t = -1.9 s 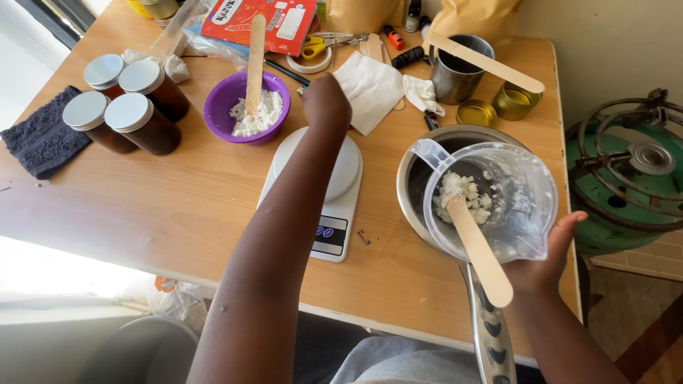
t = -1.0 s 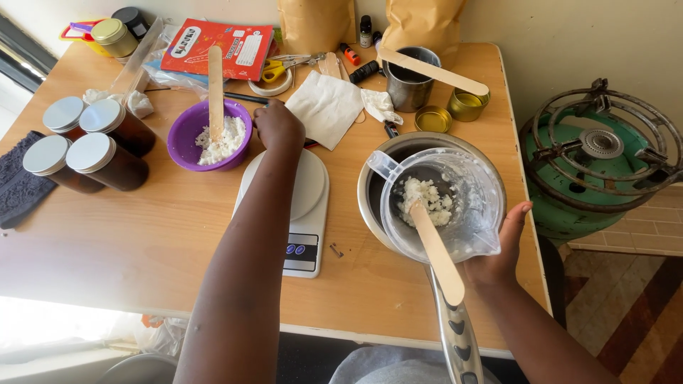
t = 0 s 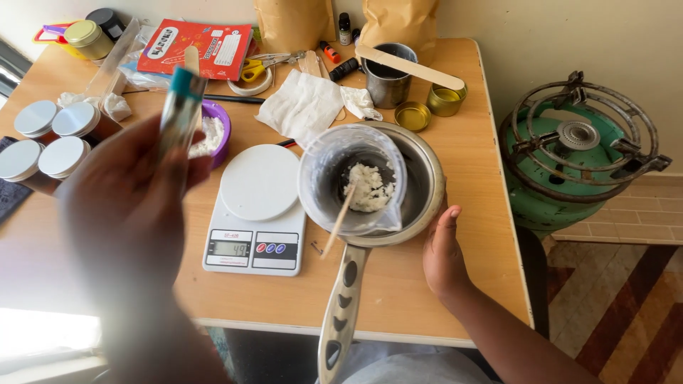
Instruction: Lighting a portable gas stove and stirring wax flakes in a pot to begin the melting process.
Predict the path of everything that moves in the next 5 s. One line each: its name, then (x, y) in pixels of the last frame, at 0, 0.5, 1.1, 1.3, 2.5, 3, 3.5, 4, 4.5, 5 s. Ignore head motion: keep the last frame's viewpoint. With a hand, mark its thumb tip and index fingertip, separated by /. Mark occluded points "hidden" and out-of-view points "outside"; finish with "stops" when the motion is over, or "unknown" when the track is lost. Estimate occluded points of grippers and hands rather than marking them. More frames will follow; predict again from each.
clear lighter with teal top: (179, 112) (422, 136) (580, 151) (552, 140) (551, 136) (553, 135) (552, 136) (565, 129) (649, 105) (579, 160)
left hand: (174, 153)/(179, 117) outside (592, 165)/(578, 163) (564, 144)/(562, 151) (556, 152)/(558, 157) (558, 147)/(559, 154) (559, 151)/(558, 158) (559, 128)/(584, 154) (588, 127)/(604, 187) (606, 140)/(596, 188)
right hand: (459, 209)/(424, 180) (513, 244)/(471, 234) (568, 199)/(568, 193) (561, 192)/(570, 195) (545, 177)/(552, 184) (547, 178)/(551, 186) (550, 177)/(551, 187) (530, 201)/(552, 191) (648, 94)/(631, 100) (631, 80)/(634, 102)

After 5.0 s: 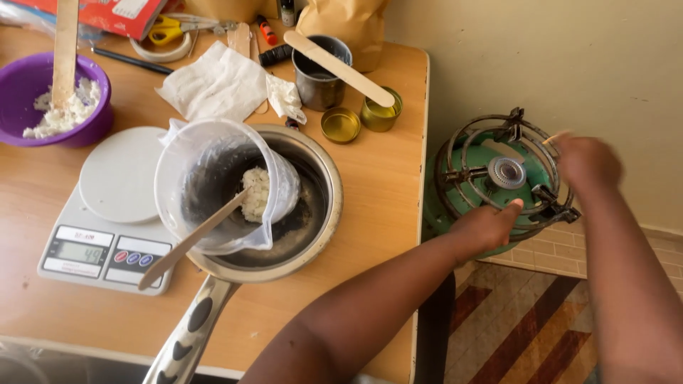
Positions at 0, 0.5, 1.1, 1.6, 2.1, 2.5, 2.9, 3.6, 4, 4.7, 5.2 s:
steel saucepan with long handle: (265, 210) (265, 210) (265, 210) (296, 206) (503, 187) (569, 167) (555, 167) (548, 171) stops
clear plastic measuring jug: (226, 186) (226, 186) (226, 186) (253, 170) (513, 130) (601, 124) (583, 127) (567, 128) (568, 128) (557, 126) (557, 126)
wooden stirring stick: (193, 240) (193, 240) (193, 240) (230, 221) (500, 177) (593, 160) (575, 163) (554, 159) (550, 158) (535, 146) (535, 146)
clear lighter with teal top: (494, 212) (427, 251) (356, 241) (356, 241) (356, 241) (356, 241) (356, 241) (356, 241) (356, 241) (356, 252) (254, 165)
left hand: (522, 197)/(505, 244) outside (193, 380)/(204, 322) (269, 345)/(265, 342) (465, 287)/(445, 274) (561, 220)/(539, 216) (552, 213)/(544, 209) (557, 213)/(554, 218) (551, 203)/(542, 220) (349, 265)/(360, 248) (242, 184)/(248, 157)
right hand: (564, 133)/(564, 155) (440, 250)/(437, 236) (395, 291)/(389, 280) (378, 300)/(371, 290) (365, 325)/(377, 331) (350, 357)/(367, 363) unknown

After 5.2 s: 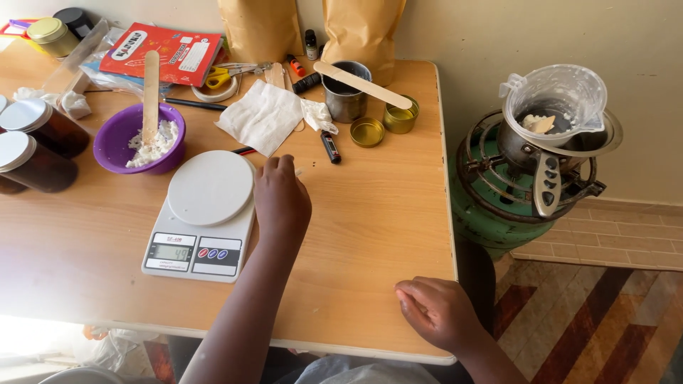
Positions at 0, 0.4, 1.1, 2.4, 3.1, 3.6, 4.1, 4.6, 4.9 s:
clear plastic measuring jug: (555, 103) (555, 103) (555, 103) (558, 88) (557, 89) (565, 89) (562, 95) stops
wooden stirring stick: (542, 125) (542, 125) (542, 125) (542, 125) (562, 130) (592, 114) (584, 109) (595, 102) (579, 115)
left hand: (291, 185)/(293, 163) (418, 206)/(420, 209) (480, 87)/(477, 87) (520, 66)/(517, 66) (508, 65)/(499, 93) (518, 73)/(497, 89) (515, 82)/(498, 90) stops
right hand: (401, 293)/(396, 296) (402, 296)/(396, 295) (476, 310)/(465, 306) unknown

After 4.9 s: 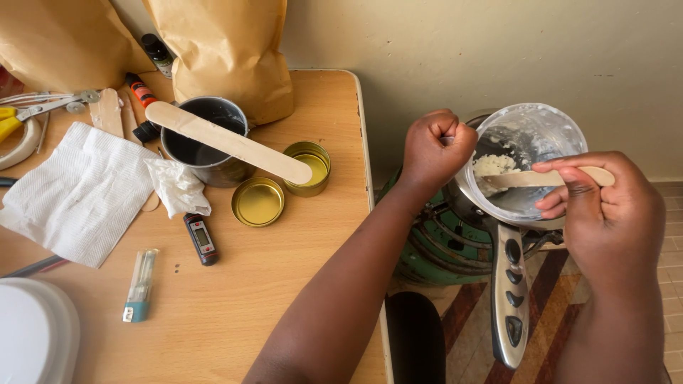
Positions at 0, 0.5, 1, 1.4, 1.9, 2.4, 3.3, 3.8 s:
wooden stirring stick: (546, 179) (590, 185) (589, 238) (603, 269) (610, 283) (613, 285) (611, 212) (601, 233)
right hand: (575, 165)/(558, 171) (617, 184)/(615, 188) (628, 268)/(643, 257) (657, 315)/(625, 297) (664, 327)/(630, 321) (664, 359)/(634, 326) outside (676, 279)/(670, 278)

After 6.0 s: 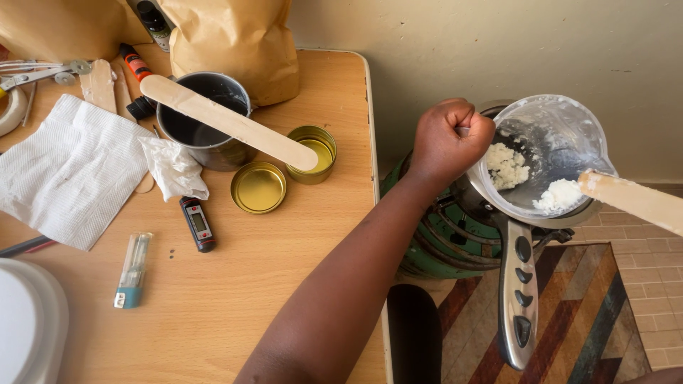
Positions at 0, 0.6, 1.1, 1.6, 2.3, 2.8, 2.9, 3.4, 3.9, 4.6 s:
wooden stirring stick: hidden hidden (609, 189) (547, 181) (568, 178) (556, 167) (604, 171) (565, 179) (570, 189) (581, 173)
left hand: (473, 124)/(456, 142) (476, 126)/(451, 132) stops

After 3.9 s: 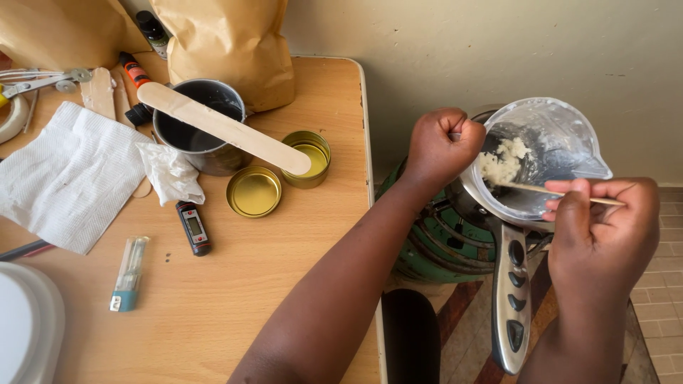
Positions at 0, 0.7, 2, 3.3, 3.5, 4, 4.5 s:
clear plastic measuring jug: (539, 159) (538, 158) (540, 158) (535, 131) stops
wooden stirring stick: (560, 193) (570, 177) (559, 175) (581, 168) (595, 157) (581, 132) (585, 143)
left hand: (467, 132)/(442, 137) (465, 133)/(441, 137) (468, 132)/(444, 139) (487, 112)/(477, 123) (487, 113)/(473, 127) (492, 117)/(485, 123) (493, 117)/(487, 122)
right hand: (582, 183)/(592, 192) (598, 173)/(583, 175) (588, 171)/(597, 172) (656, 188)/(640, 188) (674, 154)/(648, 136) (616, 105)/(583, 117) (635, 113)/(605, 126)

